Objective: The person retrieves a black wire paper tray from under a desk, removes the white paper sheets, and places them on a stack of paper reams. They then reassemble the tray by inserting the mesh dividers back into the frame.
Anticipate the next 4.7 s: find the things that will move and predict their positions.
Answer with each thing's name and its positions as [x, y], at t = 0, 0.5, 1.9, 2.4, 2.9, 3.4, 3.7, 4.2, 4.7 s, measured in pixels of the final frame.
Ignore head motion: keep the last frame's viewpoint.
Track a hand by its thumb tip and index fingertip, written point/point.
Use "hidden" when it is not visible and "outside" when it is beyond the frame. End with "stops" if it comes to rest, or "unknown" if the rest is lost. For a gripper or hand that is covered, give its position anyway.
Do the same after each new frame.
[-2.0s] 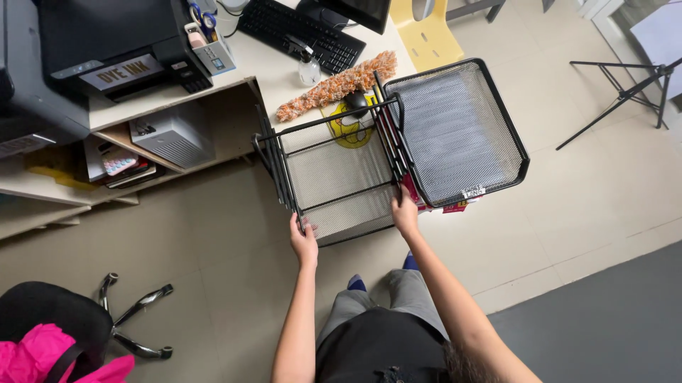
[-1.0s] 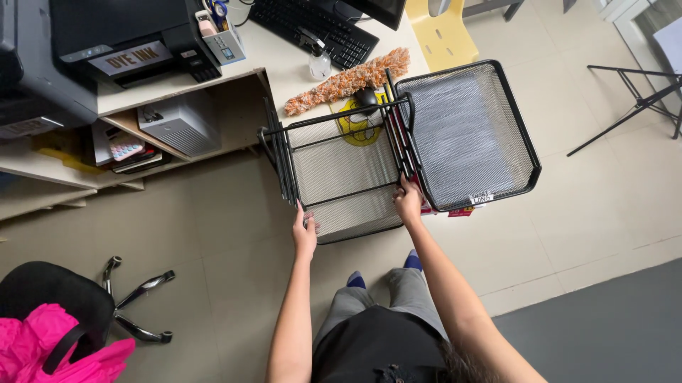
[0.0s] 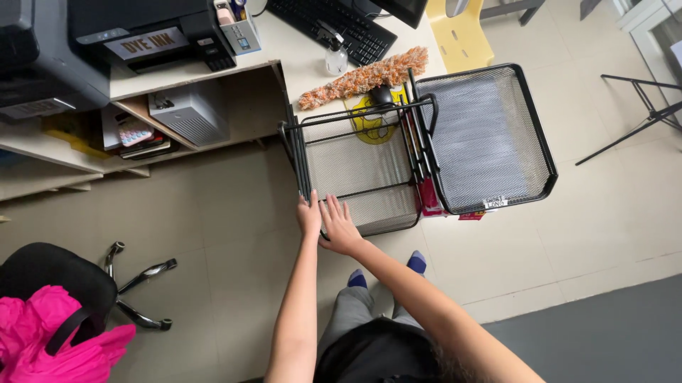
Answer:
left hand: [314, 191]/[310, 198] [312, 188]/[312, 191] [313, 184]/[316, 188] [312, 180]/[314, 173] [310, 182]/[312, 174] [309, 178]/[311, 170] [308, 178]/[309, 170] [314, 208]/[298, 198] [405, 182]/[394, 163]
right hand: [317, 240]/[323, 202] [319, 224]/[323, 195] [324, 228]/[324, 197] [321, 226]/[324, 197] [321, 226]/[322, 197] [322, 226]/[322, 198] [322, 226]/[321, 198] [375, 208]/[373, 189] [415, 196]/[420, 184]

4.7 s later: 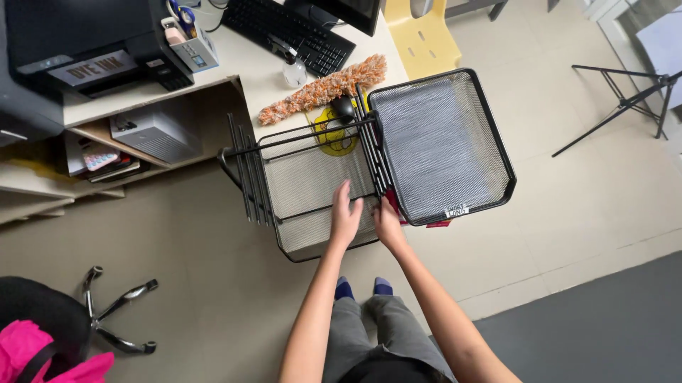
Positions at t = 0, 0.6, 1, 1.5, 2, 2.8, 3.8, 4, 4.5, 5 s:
left hand: [360, 198]/[348, 179] [383, 171]/[365, 148] [386, 165]/[367, 143] [387, 170]/[372, 145] [319, 227]/[323, 218] [289, 225]/[281, 215] [286, 227]/[284, 223] [286, 228]/[287, 224] [287, 241]/[276, 231] [348, 243]/[346, 228]
right hand: [377, 208]/[381, 196] [375, 205]/[374, 205] [381, 203]/[383, 205] [385, 210]/[387, 211] [352, 244]/[345, 228] [260, 178]/[261, 162] [259, 175]/[257, 161] [258, 175]/[256, 161] [265, 184]/[259, 177] [380, 224]/[382, 208]

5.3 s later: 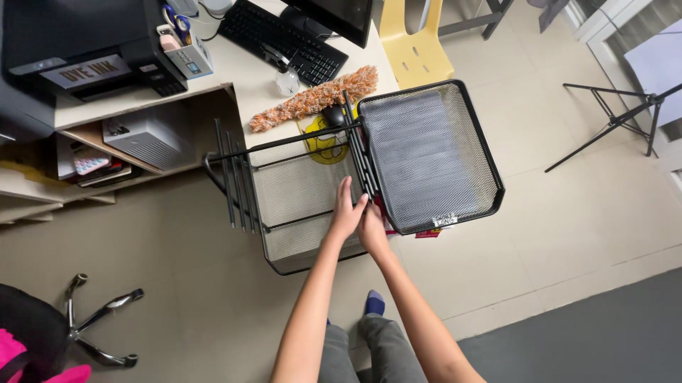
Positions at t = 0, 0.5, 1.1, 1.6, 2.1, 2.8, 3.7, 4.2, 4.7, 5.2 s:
black wire mesh paper tray: [307, 203] [309, 200] [309, 199] [309, 199] [304, 202] [310, 200] [304, 190] [302, 189] [302, 190] [302, 196]
left hand: [365, 195]/[349, 175] [374, 175]/[353, 153] [370, 172]/[356, 154] [370, 167]/[359, 151] [366, 167]/[345, 149] [273, 244]/[280, 238] [267, 223]/[265, 217] [268, 225]/[261, 216] [269, 226]/[259, 215] [264, 239]/[254, 225]
right hand: [362, 210]/[367, 200] [372, 199]/[363, 202] [371, 198]/[365, 211] [368, 211]/[368, 205] [364, 230]/[370, 216] [295, 224]/[291, 220] [241, 174]/[241, 162] [238, 172]/[236, 161] [242, 171]/[241, 160] [256, 182]/[250, 179]

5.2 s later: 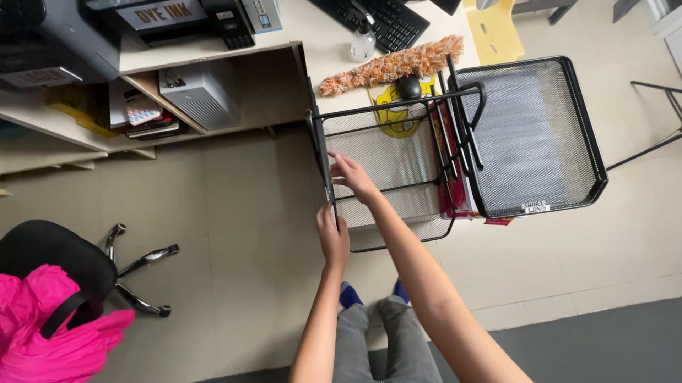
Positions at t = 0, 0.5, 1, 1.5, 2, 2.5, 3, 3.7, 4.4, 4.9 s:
left hand: [340, 217]/[331, 202] [402, 203]/[403, 195] [455, 158]/[431, 131] [444, 151]/[436, 132] [444, 151]/[439, 130] [458, 155]/[446, 130] [432, 173]/[426, 151] [335, 205]/[320, 195] [334, 201]/[338, 205] [335, 202]/[338, 204]
right hand: [336, 156]/[327, 152] [445, 204]/[444, 195] [434, 200]/[437, 189] [433, 194]/[436, 188] [432, 193]/[440, 198] [443, 204]/[448, 202] [452, 226]/[455, 210] [318, 159]/[317, 149] [313, 152]/[312, 134] [314, 150]/[312, 133]

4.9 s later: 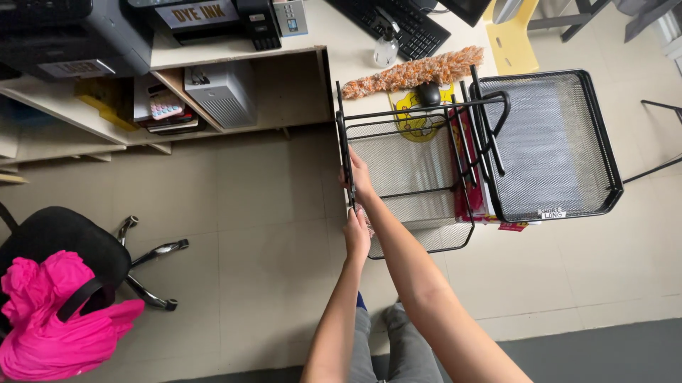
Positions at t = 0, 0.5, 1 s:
left hand: [361, 210]/[363, 212] [371, 241]/[365, 228] [464, 165]/[452, 148]
right hand: [343, 158]/[342, 142] [403, 184]/[398, 175] [466, 214]/[479, 194]

